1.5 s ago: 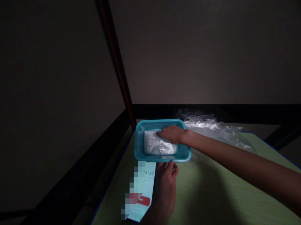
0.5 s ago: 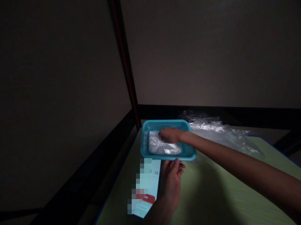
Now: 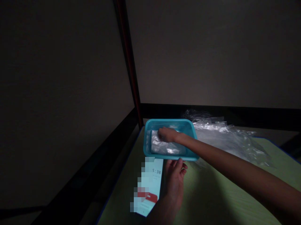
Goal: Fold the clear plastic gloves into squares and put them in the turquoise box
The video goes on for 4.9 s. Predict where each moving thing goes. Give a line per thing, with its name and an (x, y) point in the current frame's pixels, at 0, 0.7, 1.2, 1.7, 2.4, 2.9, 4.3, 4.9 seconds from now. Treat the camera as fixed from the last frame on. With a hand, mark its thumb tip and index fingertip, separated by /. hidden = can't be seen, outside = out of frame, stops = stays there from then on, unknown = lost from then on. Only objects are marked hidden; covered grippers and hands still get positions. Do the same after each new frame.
turquoise plastic box: (171, 139) (171, 140) (171, 139) (170, 139) (163, 138) stops
left hand: (183, 158)/(178, 158) (183, 158)/(177, 158) (182, 157)/(178, 157) (181, 156)/(175, 155) (172, 153)/(167, 149) (182, 160)/(176, 154) (219, 172)/(222, 159) (217, 172)/(227, 178)
right hand: (158, 141)/(157, 137) (157, 138)/(157, 135) (177, 134)/(175, 136) (195, 140)/(194, 143) (246, 185)/(239, 186) (242, 196)/(237, 201) (214, 160)/(209, 147) (221, 166)/(212, 163)

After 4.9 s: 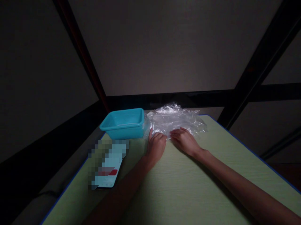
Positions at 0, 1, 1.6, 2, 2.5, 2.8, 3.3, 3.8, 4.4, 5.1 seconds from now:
clear plastic glove: (172, 128) (195, 182) (188, 187) (192, 189) (188, 193) (188, 192) (183, 181) (177, 179) (173, 169) (174, 170)
left hand: (168, 141)/(172, 143) (180, 189)/(183, 195) (180, 194)/(184, 200) (180, 197)/(182, 202) (166, 174)/(166, 166) (162, 174)/(163, 163) (161, 163)/(156, 169) (163, 158)/(156, 163) (140, 139)/(147, 136) (153, 153)/(151, 139)
right hand: (173, 137)/(168, 138) (182, 140)/(180, 144) (164, 134)/(161, 134) (174, 148)/(168, 148) (185, 163)/(177, 152) (185, 157)/(188, 159) (188, 146)/(192, 149) (191, 163)/(193, 161) (188, 153)/(189, 148) (193, 156)/(186, 152)

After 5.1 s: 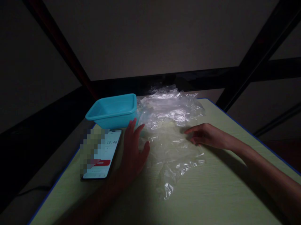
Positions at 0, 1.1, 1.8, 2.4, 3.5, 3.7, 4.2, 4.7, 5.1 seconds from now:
clear plastic glove: (170, 156) (168, 162) (156, 168) (164, 177) (168, 182) (168, 183) (168, 183) (168, 181) (170, 179)
left hand: (147, 141)/(145, 126) (154, 148)/(156, 146) (168, 166)/(169, 151) outside/(203, 199) (174, 174)/(177, 165) (174, 174)/(177, 165) (171, 170)/(174, 162) (165, 162)/(167, 155) (150, 143)/(151, 139)
right hand: (190, 141)/(183, 137) (183, 153)/(176, 151) (181, 148)/(177, 151) (181, 147)/(169, 145) (185, 165)/(171, 144) (187, 168)/(171, 143) (193, 174)/(172, 142) (184, 160)/(171, 137) (168, 164)/(159, 142)

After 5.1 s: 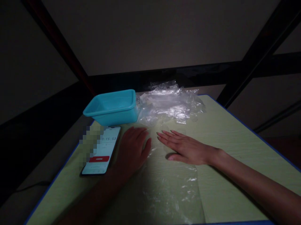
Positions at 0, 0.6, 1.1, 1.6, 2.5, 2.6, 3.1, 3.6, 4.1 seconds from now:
clear plastic glove: (169, 175) (174, 174) (174, 174) (173, 174) (178, 176) stops
left hand: (149, 139)/(150, 135) (145, 137)/(146, 134) (145, 141)/(145, 141) (150, 137)/(148, 141) (158, 156)/(162, 149) (157, 159)/(163, 148) (159, 183)/(163, 145) (159, 184)/(161, 140) (174, 176)/(178, 153)
right hand: (167, 160)/(158, 138) (183, 164)/(169, 137) (170, 158)/(163, 136) (169, 158)/(160, 139) (173, 148)/(164, 143) (172, 150)/(167, 147) (169, 166)/(164, 160) (182, 150)/(170, 146) (186, 139)/(180, 140)

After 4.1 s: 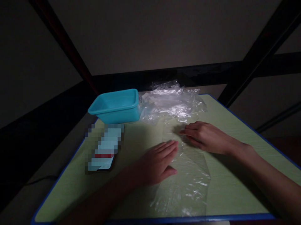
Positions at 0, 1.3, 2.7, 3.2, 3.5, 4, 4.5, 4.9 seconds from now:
left hand: (175, 172)/(179, 150) (182, 215)/(187, 161) (168, 171)/(174, 151) (160, 160)/(166, 155) (156, 153)/(162, 155) (154, 153)/(164, 155) (150, 156)/(167, 149) (166, 169)/(171, 158)
right hand: (187, 137)/(182, 138) (185, 139)/(179, 139) (178, 150)/(170, 133) (181, 151)/(172, 131) (182, 147)/(173, 129) (198, 212)/(173, 194) (205, 200)/(182, 175) (212, 201)/(195, 172)

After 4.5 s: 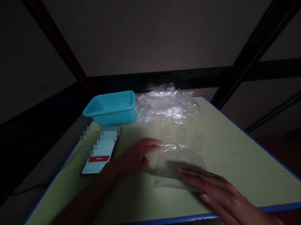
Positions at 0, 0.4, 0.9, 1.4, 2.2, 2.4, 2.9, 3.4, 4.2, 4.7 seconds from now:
clear plastic glove: (179, 168) (180, 170) (181, 175) (182, 174) (180, 150) (179, 148) (180, 139) (180, 140) (180, 141) (179, 143)
left hand: (148, 157)/(164, 150) (163, 170)/(167, 159) (164, 163)/(165, 163) (165, 163)/(164, 164) (162, 152)/(162, 154) (161, 150)/(161, 147) (161, 149)/(159, 136) (163, 153)/(158, 133) (170, 164)/(174, 145) (180, 185)/(179, 153)
right hand: (200, 198)/(179, 175) (207, 198)/(190, 171) (206, 196)/(186, 181) (209, 187)/(190, 175) (194, 146)/(198, 159) (191, 144)/(199, 156) (187, 137)/(189, 141) (189, 140)/(187, 126) (189, 138)/(183, 129) (188, 141)/(177, 134)

